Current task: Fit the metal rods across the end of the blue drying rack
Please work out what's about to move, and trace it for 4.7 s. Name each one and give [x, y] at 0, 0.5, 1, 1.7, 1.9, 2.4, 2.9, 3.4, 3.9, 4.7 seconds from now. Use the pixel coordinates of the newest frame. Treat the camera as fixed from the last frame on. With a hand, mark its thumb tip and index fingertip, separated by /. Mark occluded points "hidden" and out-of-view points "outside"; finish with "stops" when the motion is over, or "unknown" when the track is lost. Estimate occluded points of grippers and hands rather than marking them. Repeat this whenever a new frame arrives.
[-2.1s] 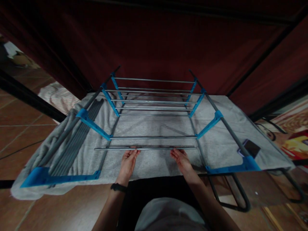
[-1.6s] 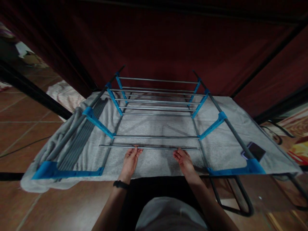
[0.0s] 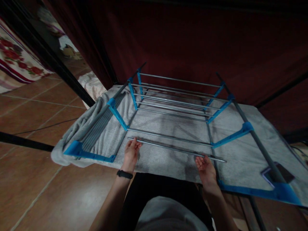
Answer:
silver metal rod: [174, 149] [169, 147] [170, 148] [168, 148] [166, 148] [165, 149] [164, 147] [161, 145] [159, 144] [155, 138]
left hand: [136, 138]/[136, 140] [143, 139]/[141, 141] [134, 137]/[132, 140] [127, 140]/[123, 138] [128, 140]/[120, 138] [127, 141]/[118, 139] [134, 140]/[130, 139] [147, 141]/[143, 139] [157, 143]/[153, 140] [161, 138]/[157, 135]
right hand: [204, 156]/[204, 158] [200, 155]/[200, 156] [208, 155]/[209, 157] [210, 156]/[220, 155] [208, 155]/[217, 154] [206, 156]/[215, 154] [206, 156]/[214, 155] [203, 157]/[209, 157] [205, 159]/[207, 160] [205, 159]/[206, 159]

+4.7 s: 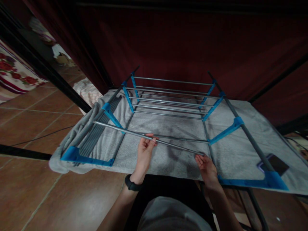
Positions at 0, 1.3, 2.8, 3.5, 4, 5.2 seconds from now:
silver metal rod: [152, 139] [137, 135] [123, 113] [137, 110] [164, 109] [173, 154]
left hand: [157, 139]/[153, 136] [117, 124]/[124, 121] [161, 146]/[158, 142] [158, 153]/[156, 148] [154, 157]/[153, 152] [148, 173]/[149, 169]
right hand: [203, 156]/[203, 156] [191, 158]/[190, 156] [171, 167]/[167, 163] [171, 166]/[167, 163] [178, 158]/[176, 155] [196, 145]/[196, 143]

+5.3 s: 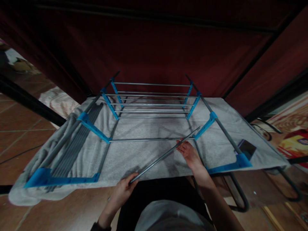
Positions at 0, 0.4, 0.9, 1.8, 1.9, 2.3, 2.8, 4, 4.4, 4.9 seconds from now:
silver metal rod: [162, 156] [157, 160] [159, 157] [161, 152] [160, 152] [159, 152] [158, 151] [159, 151] stops
left hand: [138, 180]/[139, 176] [129, 181]/[132, 176] [126, 167]/[131, 164] [121, 155]/[112, 152] [120, 154]/[113, 153] [121, 153]/[117, 153] [135, 152]/[132, 153] [135, 155]/[136, 156] [134, 159]/[134, 151] [132, 160]/[134, 149]
right hand: [183, 143]/[183, 142] [183, 143]/[183, 142] [190, 150]/[191, 149] [189, 150]/[191, 150] [189, 150]/[190, 150] [188, 150]/[189, 149] [186, 150]/[187, 150] [183, 151]/[185, 152] stops

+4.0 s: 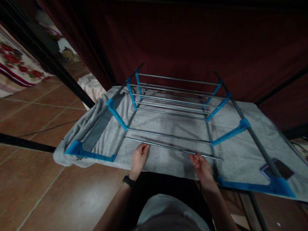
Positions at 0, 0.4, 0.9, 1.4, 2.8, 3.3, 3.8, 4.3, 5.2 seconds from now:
silver metal rod: [172, 148] [173, 148] [173, 148] [173, 148] [173, 149] [171, 149] [169, 148] [165, 146] [165, 146]
left hand: [148, 146]/[149, 147] [146, 149]/[148, 142] [144, 150]/[147, 140] [145, 150]/[148, 140] [142, 150]/[143, 139] [130, 140]/[125, 137] [132, 138]/[131, 138] [127, 138]/[124, 139] [128, 141]/[126, 141]
right hand: [197, 154]/[198, 154] [197, 154]/[198, 155] [196, 154]/[197, 154] [197, 155]/[197, 154] [196, 154]/[197, 155] [195, 154]/[196, 154] [195, 153]/[195, 152] [202, 151]/[202, 151] [205, 149]/[206, 153]

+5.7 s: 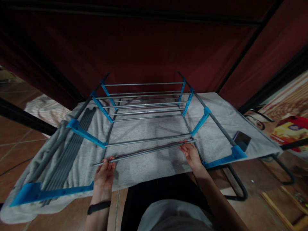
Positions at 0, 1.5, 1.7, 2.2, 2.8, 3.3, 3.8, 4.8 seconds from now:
silver metal rod: [149, 151] [153, 153] [154, 152] stops
left hand: [108, 161]/[106, 162] [113, 158]/[109, 159] [115, 157]/[113, 158] [117, 158]/[105, 156] [120, 163]/[118, 151] [120, 163]/[118, 150] [120, 163]/[118, 151] [114, 159]/[111, 155]

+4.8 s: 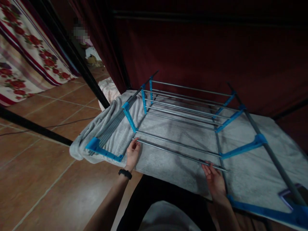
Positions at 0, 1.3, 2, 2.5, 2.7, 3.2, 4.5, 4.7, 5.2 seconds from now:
silver metal rod: [176, 153] [175, 145] [174, 143] [176, 140] [176, 140] [175, 138] [174, 136] [176, 135] [176, 138]
left hand: [140, 143]/[138, 139] [135, 143]/[131, 141] [133, 139]/[130, 138] [133, 129]/[130, 129] [132, 128]/[131, 129] [138, 126]/[135, 128] [135, 122]/[132, 119] [134, 122]/[132, 120] [136, 126]/[133, 122]
right hand: [210, 165]/[212, 166] [213, 149]/[214, 150] [214, 148]/[214, 149] [213, 149]/[213, 149] [214, 150]/[214, 149] [202, 145]/[200, 143] [181, 139]/[183, 138] [183, 138]/[185, 137] [181, 139]/[183, 139]

